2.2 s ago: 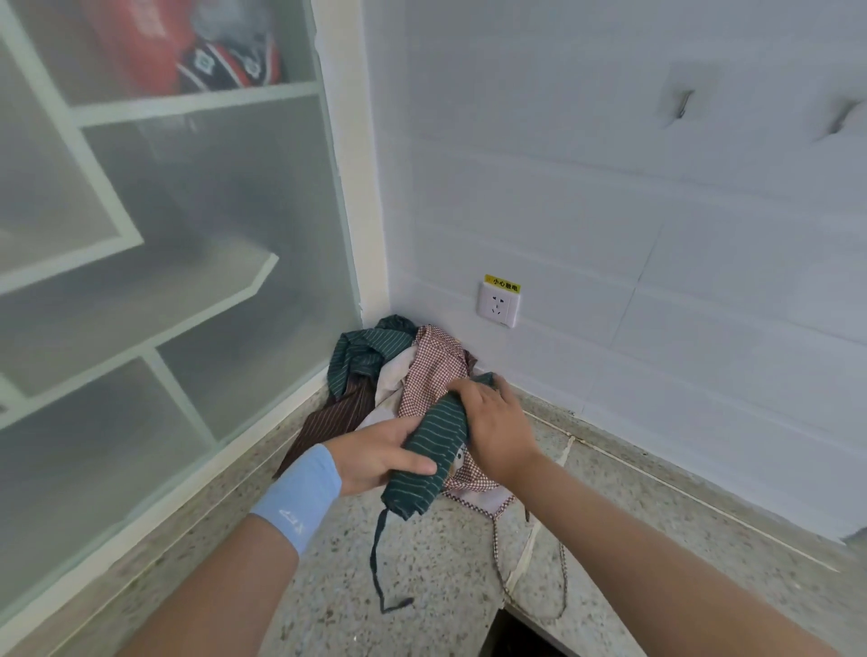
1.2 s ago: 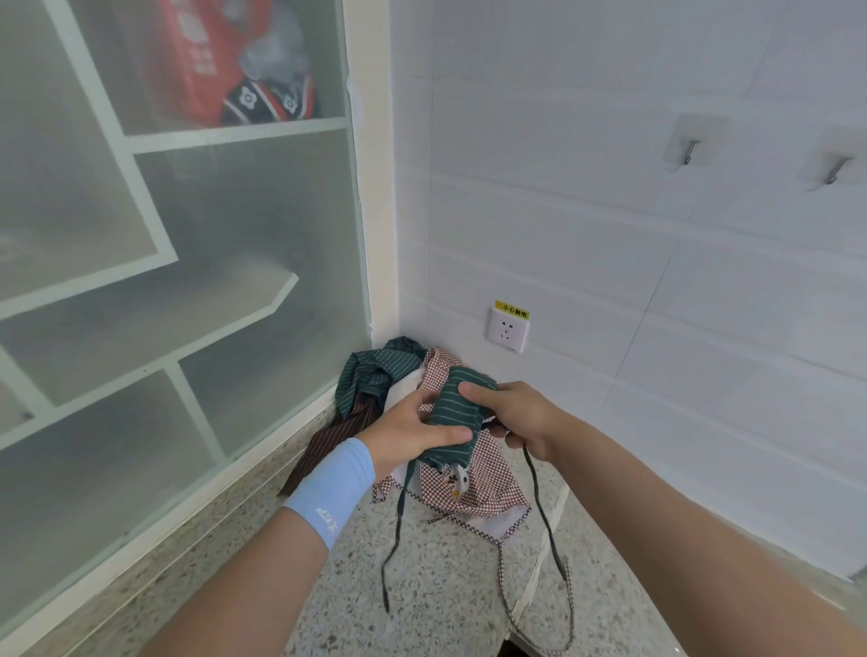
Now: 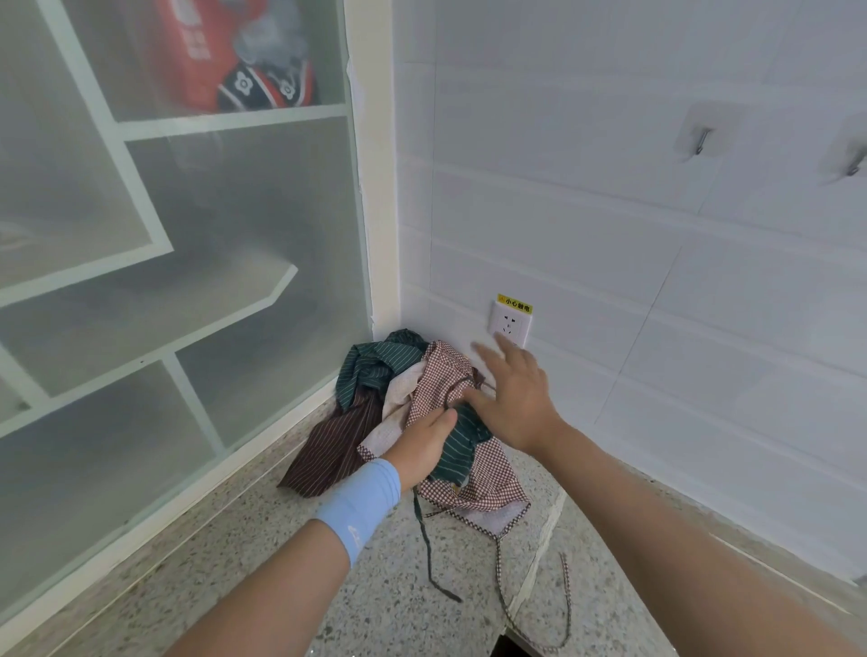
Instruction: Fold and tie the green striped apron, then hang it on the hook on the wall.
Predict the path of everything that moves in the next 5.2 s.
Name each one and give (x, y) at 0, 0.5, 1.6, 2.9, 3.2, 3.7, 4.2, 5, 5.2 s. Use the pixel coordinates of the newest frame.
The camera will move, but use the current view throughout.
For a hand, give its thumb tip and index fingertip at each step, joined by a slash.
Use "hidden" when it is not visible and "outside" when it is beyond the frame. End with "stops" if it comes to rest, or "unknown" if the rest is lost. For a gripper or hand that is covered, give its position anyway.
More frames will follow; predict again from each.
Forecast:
green striped apron: (458, 444) (437, 403) (424, 441) (446, 551) (454, 568) (469, 572) (470, 574) (470, 582) (468, 573)
left hand: (452, 410)/(464, 428) (424, 381)/(448, 392) (393, 417)/(401, 450) (437, 536)/(444, 531) (451, 548)/(448, 548) (463, 540)/(460, 544) (466, 554)/(466, 554) (454, 569)/(469, 572) (474, 568)/(471, 556)
right hand: (469, 387)/(472, 351) (449, 465)/(441, 476) (449, 443)/(456, 461) (445, 550)/(439, 530) (461, 551)/(457, 530) (480, 556)/(476, 558) (471, 541)/(471, 543) (477, 571)/(479, 580) (474, 564)/(472, 569)

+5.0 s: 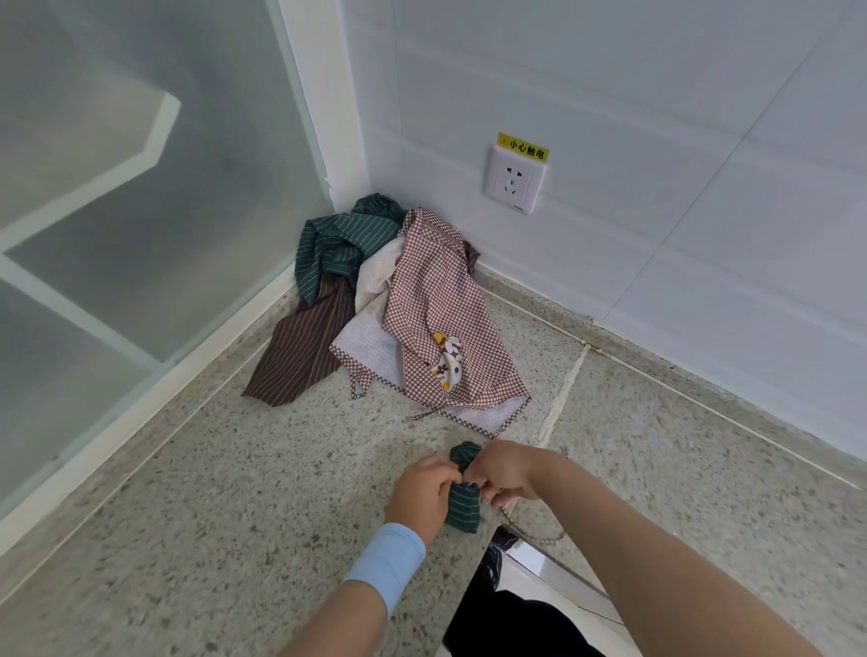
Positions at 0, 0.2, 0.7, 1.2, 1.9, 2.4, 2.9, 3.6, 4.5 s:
green striped apron: (463, 490) (461, 484) (463, 490) (459, 487) (457, 490) (467, 472) (468, 465) (470, 465) (492, 456)
left hand: (445, 478)/(462, 481) (467, 479)/(465, 465) (449, 485)/(450, 488) (441, 474)/(439, 498) (460, 486)/(437, 509) (440, 474)/(452, 490) (453, 456)/(458, 472) (454, 454)/(450, 472) (471, 451)/(477, 443)
right hand: (472, 481)/(474, 487) (467, 474)/(466, 480) (481, 479)/(473, 479) (475, 473)/(468, 474) (473, 473)/(468, 481) (488, 457)/(494, 471) (479, 452)/(489, 475) (493, 452)/(509, 470) (495, 444)/(498, 449)

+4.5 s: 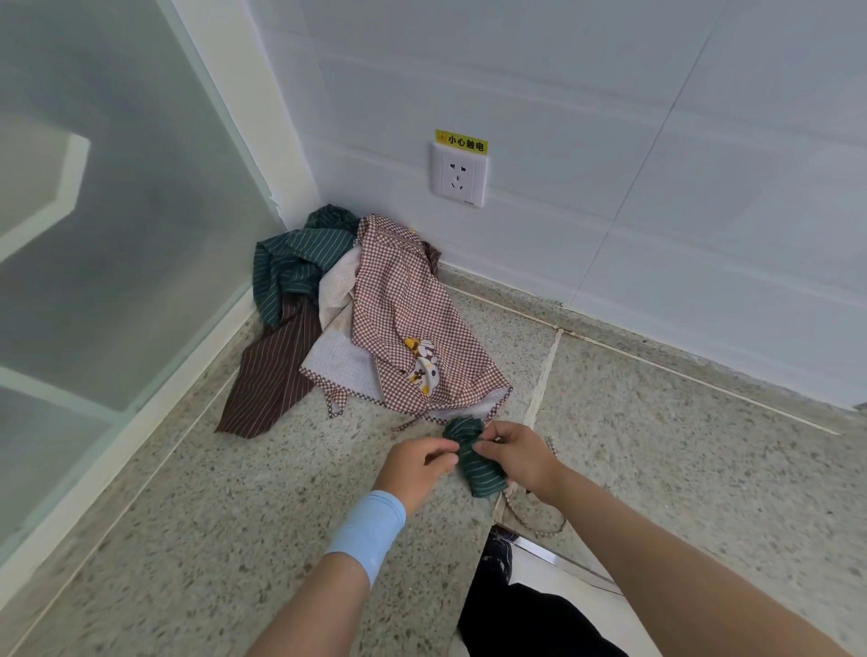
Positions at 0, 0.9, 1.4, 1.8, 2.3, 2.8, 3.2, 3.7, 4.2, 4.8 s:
green striped apron: (474, 458) (480, 443) (453, 461) (433, 489) (439, 499) (442, 491) (436, 499) (429, 492) (423, 476) (428, 458)
left hand: (453, 456)/(458, 447) (487, 425)/(482, 436) (452, 428)/(456, 428) (448, 454)/(439, 456) (433, 470)/(435, 473) (427, 479)/(434, 483) (432, 497)/(436, 502) (415, 482)/(423, 481) (385, 476)/(407, 479) (397, 458)/(415, 459)
right hand: (476, 446)/(480, 450) (493, 423)/(497, 429) (472, 439)/(474, 450) (444, 440)/(446, 449) (448, 463)/(447, 467) (458, 482)/(460, 472) (437, 496)/(426, 490) (440, 490)/(451, 499) (434, 476)/(446, 492) (447, 449)/(464, 466)

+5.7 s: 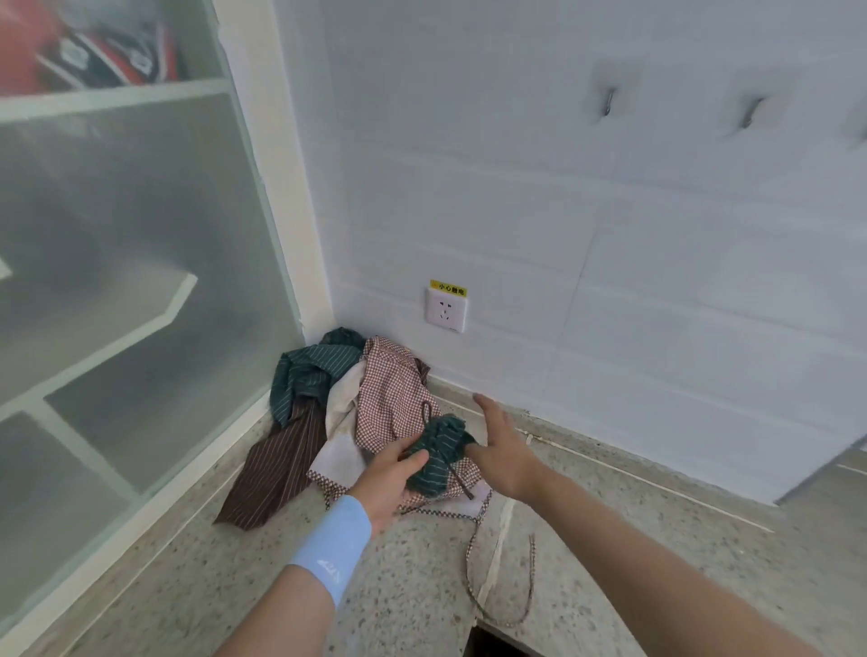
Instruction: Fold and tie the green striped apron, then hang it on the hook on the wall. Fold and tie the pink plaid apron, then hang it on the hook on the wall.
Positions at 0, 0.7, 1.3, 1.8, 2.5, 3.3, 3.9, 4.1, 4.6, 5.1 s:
green striped apron: (436, 452) (564, 223) (568, 174) (572, 205) (579, 195) stops
pink plaid apron: (396, 420) (396, 420) (396, 420) (396, 420) (396, 420) (401, 422) (420, 420) (442, 434) (450, 504) (462, 522)
left hand: (425, 454)/(430, 439) (587, 158)/(605, 159) (596, 111)/(595, 112) (582, 151)/(584, 159) (500, 266)/(498, 261) (418, 496)/(413, 469) (407, 399)/(398, 407) (434, 395)/(417, 398) (394, 346)/(388, 342) (457, 376)/(448, 338)
right hand: (465, 444)/(470, 403) (602, 155)/(594, 184) (613, 96)/(605, 131) (609, 133)/(604, 170) (529, 249)/(525, 262) (436, 499)/(430, 487) (443, 396)/(457, 407) (482, 368)/(492, 387) (496, 349)/(489, 354) (475, 305)/(464, 306)

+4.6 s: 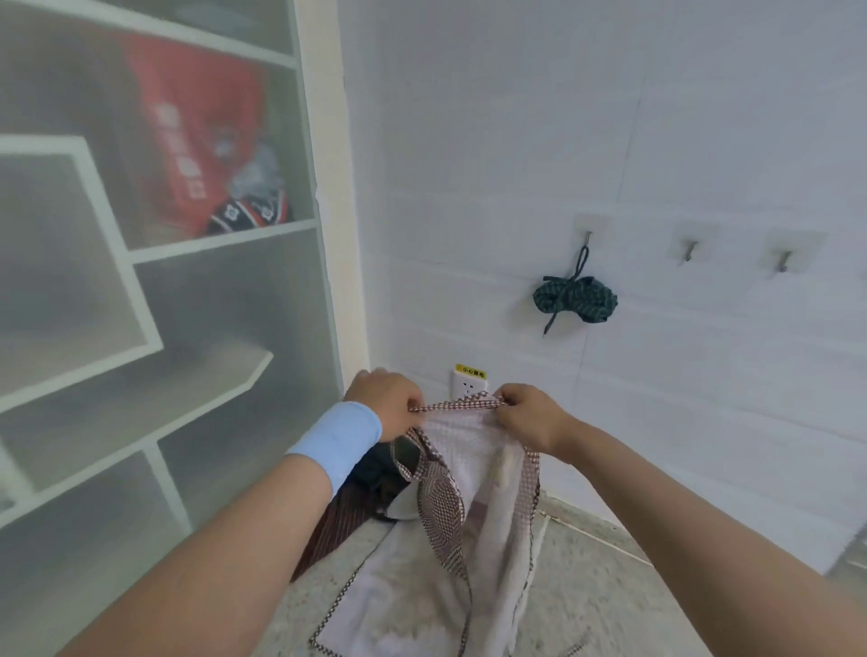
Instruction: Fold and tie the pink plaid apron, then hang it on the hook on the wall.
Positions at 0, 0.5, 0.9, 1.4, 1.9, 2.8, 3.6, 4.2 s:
pink plaid apron: (461, 528) (465, 532) (463, 522) (458, 593) (426, 522) (430, 584) (444, 599) (428, 608)
left hand: (425, 410)/(420, 408) (469, 430)/(464, 405) (414, 351)/(393, 362) (365, 446)/(360, 450) (371, 421)/(372, 427) (384, 572)/(380, 575) (404, 607)/(398, 558) (435, 639)/(437, 593)
right hand: (502, 416)/(497, 420) (481, 379)/(473, 379) (551, 316)/(537, 331) (507, 402)/(520, 416) (453, 400)/(466, 411) (472, 559)/(455, 558) (480, 556)/(489, 537) (512, 611)/(513, 570)

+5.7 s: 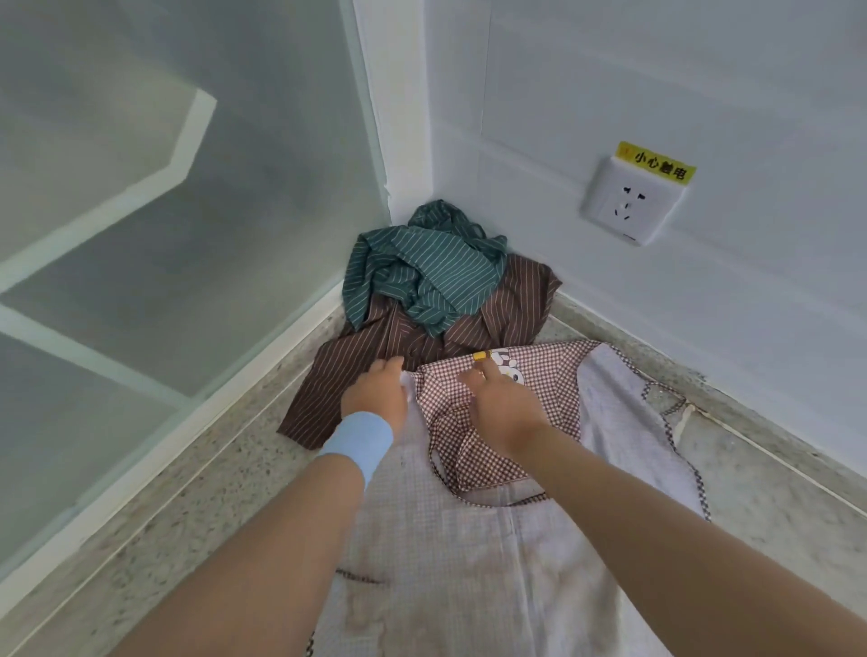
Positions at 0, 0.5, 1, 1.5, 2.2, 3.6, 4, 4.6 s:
pink plaid apron: (501, 515) (484, 495) (496, 525) (496, 562) (545, 627) (564, 543) (561, 540) (555, 510)
left hand: (400, 384)/(398, 356) (339, 360)/(339, 331) (363, 480)/(369, 453) (295, 595)/(293, 586) outside/(492, 600) (432, 436)/(441, 446) (473, 392)/(481, 390) (451, 383)/(459, 369)
right hand: (483, 401)/(463, 373) (464, 363)/(458, 330) (472, 461)/(466, 419) outside/(407, 594) (482, 571)/(480, 602) (424, 508)/(452, 419) (569, 385)/(572, 359) (531, 418)/(520, 420)

